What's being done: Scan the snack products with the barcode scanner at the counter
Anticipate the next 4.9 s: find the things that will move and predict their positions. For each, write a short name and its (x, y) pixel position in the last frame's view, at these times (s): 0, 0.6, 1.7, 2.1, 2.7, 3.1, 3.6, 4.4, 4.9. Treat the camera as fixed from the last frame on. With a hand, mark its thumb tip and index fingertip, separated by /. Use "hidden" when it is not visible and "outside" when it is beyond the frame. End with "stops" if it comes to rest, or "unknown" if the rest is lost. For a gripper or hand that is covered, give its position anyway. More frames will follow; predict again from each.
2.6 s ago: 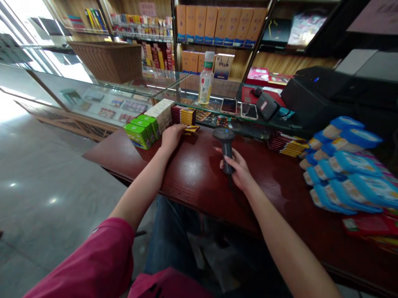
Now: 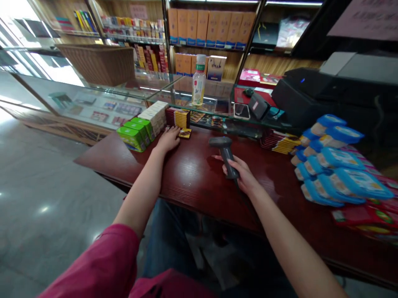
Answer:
gray handheld barcode scanner: (225, 153) (220, 155) (299, 175) (279, 168) (223, 154) (224, 155) (225, 155) (229, 157) (293, 175)
yellow and maroon snack packet: (182, 132) (204, 132) (299, 137) hidden hidden hidden hidden hidden hidden
yellow and maroon snack packet: hidden (175, 131) (175, 131) (175, 131) (179, 134) (189, 138) (195, 133) (202, 136) (280, 131)
left hand: (177, 138)/(182, 129) (202, 134)/(204, 135) (285, 139)/(291, 137) (232, 138)/(242, 129) (180, 134)/(181, 130) (189, 142)/(191, 137) (192, 135)/(190, 135) (199, 137)/(200, 135) (265, 134)/(277, 128)
right hand: (226, 158)/(221, 154) (221, 165)/(218, 156) (297, 174)/(286, 171) (277, 174)/(269, 168) (225, 158)/(219, 155) (225, 159)/(220, 155) (226, 160)/(221, 156) (230, 163)/(223, 158) (292, 174)/(282, 171)

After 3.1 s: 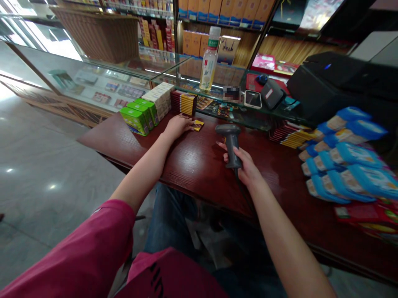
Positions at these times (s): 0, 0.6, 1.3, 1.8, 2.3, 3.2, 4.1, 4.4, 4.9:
gray handheld barcode scanner: (231, 143) (232, 144) (237, 145) (302, 169) (302, 166) (226, 135) (219, 138) (225, 137) (315, 172)
yellow and maroon snack packet: (194, 125) (201, 120) (208, 123) (294, 123) (302, 124) hidden hidden hidden hidden
yellow and maroon snack packet: hidden hidden hidden hidden hidden (186, 95) (203, 115) (205, 114) (271, 152)
left hand: (194, 129)/(196, 124) (197, 122)/(195, 121) (205, 124)/(206, 122) (277, 125)/(292, 119) (291, 132)/(309, 129) (180, 102)/(185, 96) (198, 114)/(199, 110) (200, 113)/(201, 109) (263, 157)/(271, 157)
right hand: (232, 147)/(226, 144) (233, 149)/(227, 144) (237, 151)/(230, 147) (302, 168)/(290, 164) (308, 166)/(293, 162) (228, 135)/(221, 136) (219, 148)/(213, 140) (227, 145)/(221, 139) (310, 179)/(311, 168)

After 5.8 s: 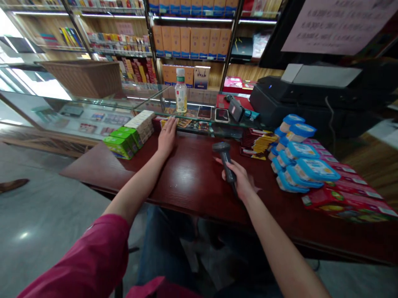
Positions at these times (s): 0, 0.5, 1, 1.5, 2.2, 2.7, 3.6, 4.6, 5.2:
gray handheld barcode scanner: (225, 158) (209, 150) (201, 155) (206, 152) (277, 180) (260, 172) (199, 147) (239, 150) (281, 174)
yellow and maroon snack packet: hidden (166, 121) (187, 132) (187, 134) (255, 154) hidden hidden hidden hidden
yellow and maroon snack packet: hidden hidden hidden hidden hidden hidden (169, 122) (199, 139) (256, 150)
left hand: (172, 132)/(178, 120) (161, 125)/(164, 121) (183, 134)/(184, 131) (183, 135)/(183, 133) (249, 156)/(254, 154) (223, 147)/(232, 139) (164, 126)/(169, 122) (195, 140)/(197, 137) (255, 157)/(260, 153)
right hand: (226, 162)/(222, 160) (210, 157)/(206, 152) (205, 166)/(200, 157) (208, 163)/(204, 155) (275, 185)/(275, 175) (260, 180)/(257, 172) (196, 157)/(197, 148) (232, 159)/(238, 151) (269, 182)/(276, 175)

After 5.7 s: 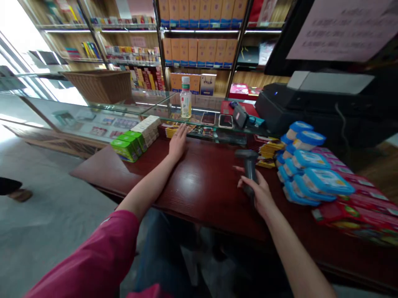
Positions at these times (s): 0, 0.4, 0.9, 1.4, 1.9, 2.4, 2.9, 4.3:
gray handheld barcode scanner: (249, 167) (206, 154) (196, 159) (219, 155) (285, 187) (276, 184) (214, 160) (255, 170)
yellow and maroon snack packet: hidden (173, 129) (186, 136) (185, 137) (261, 157) (262, 158) hidden hidden
yellow and maroon snack packet: hidden hidden hidden hidden hidden hidden (172, 129) (218, 147)
left hand: (183, 139)/(189, 127) (169, 134)/(173, 129) (182, 136)/(183, 134) (182, 139)/(183, 136) (254, 160)/(258, 156) (244, 162)/(256, 150) (165, 137)/(167, 125) (212, 149)/(212, 146)
right hand: (240, 175)/(242, 168) (199, 162)/(201, 156) (193, 172)/(195, 159) (212, 165)/(218, 157) (274, 194)/(278, 185) (269, 194)/(270, 185) (211, 164)/(209, 161) (247, 176)/(249, 171)

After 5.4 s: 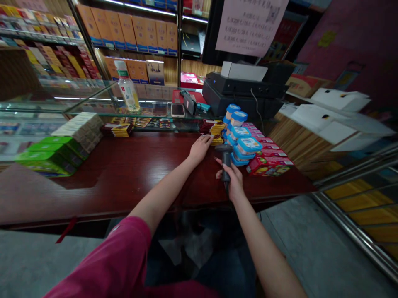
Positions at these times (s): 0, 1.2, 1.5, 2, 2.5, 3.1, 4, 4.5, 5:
gray handheld barcode scanner: (226, 159) (152, 147) (149, 151) (173, 145) (224, 160) (205, 152) (152, 155) (164, 146) (220, 158)
yellow and maroon snack packet: hidden (128, 128) (140, 132) (143, 132) (213, 136) hidden hidden hidden hidden
yellow and maroon snack packet: hidden hidden hidden hidden hidden hidden (142, 132) (144, 136) (204, 131)
left hand: (208, 144)/(213, 137) (121, 130)/(123, 126) (134, 134)/(135, 133) (138, 134)/(139, 133) (207, 139)/(210, 136) (151, 138)/(157, 125) (136, 131)/(136, 129) (140, 134)/(140, 132) (198, 135)/(203, 129)
right hand: (223, 164)/(221, 159) (151, 160)/(150, 150) (149, 164)/(149, 151) (170, 153)/(173, 147) (222, 164)/(219, 161) (200, 160)/(200, 154) (154, 166)/(152, 153) (163, 156)/(163, 148) (216, 163)/(217, 158)

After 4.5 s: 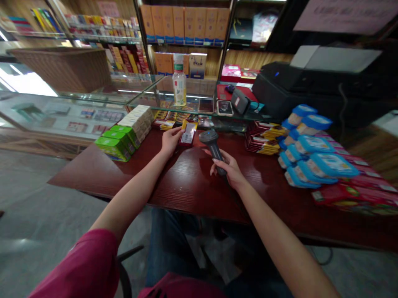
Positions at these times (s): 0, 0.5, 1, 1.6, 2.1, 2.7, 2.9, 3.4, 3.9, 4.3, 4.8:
gray handheld barcode scanner: (214, 147) (283, 174) (289, 179) (209, 151) (204, 151) (200, 156) (213, 152) (280, 177) (285, 178) (246, 158) (200, 142)
yellow and maroon snack packet: (188, 132) (260, 135) (274, 140) hidden hidden hidden hidden hidden hidden hidden hidden
yellow and maroon snack packet: hidden hidden hidden (168, 123) (176, 122) (186, 132) (188, 133) (264, 138) (272, 141) hidden hidden
left hand: (185, 130)/(185, 127) (250, 139)/(258, 133) (262, 146)/(274, 140) (160, 132)/(163, 119) (169, 124)/(171, 120) (180, 131)/(182, 129) (182, 131)/(184, 128) (255, 140)/(262, 138) (258, 144)/(273, 137) (170, 134)/(173, 118) (167, 129)/(168, 130)
right hand: (213, 159)/(211, 150) (279, 180)/(275, 172) (287, 186)/(278, 177) (208, 158)/(205, 152) (204, 165)/(201, 152) (203, 169)/(199, 155) (214, 163)/(211, 153) (278, 182)/(270, 177) (284, 183)/(274, 176) (243, 164)/(237, 158) (199, 153)/(195, 145)

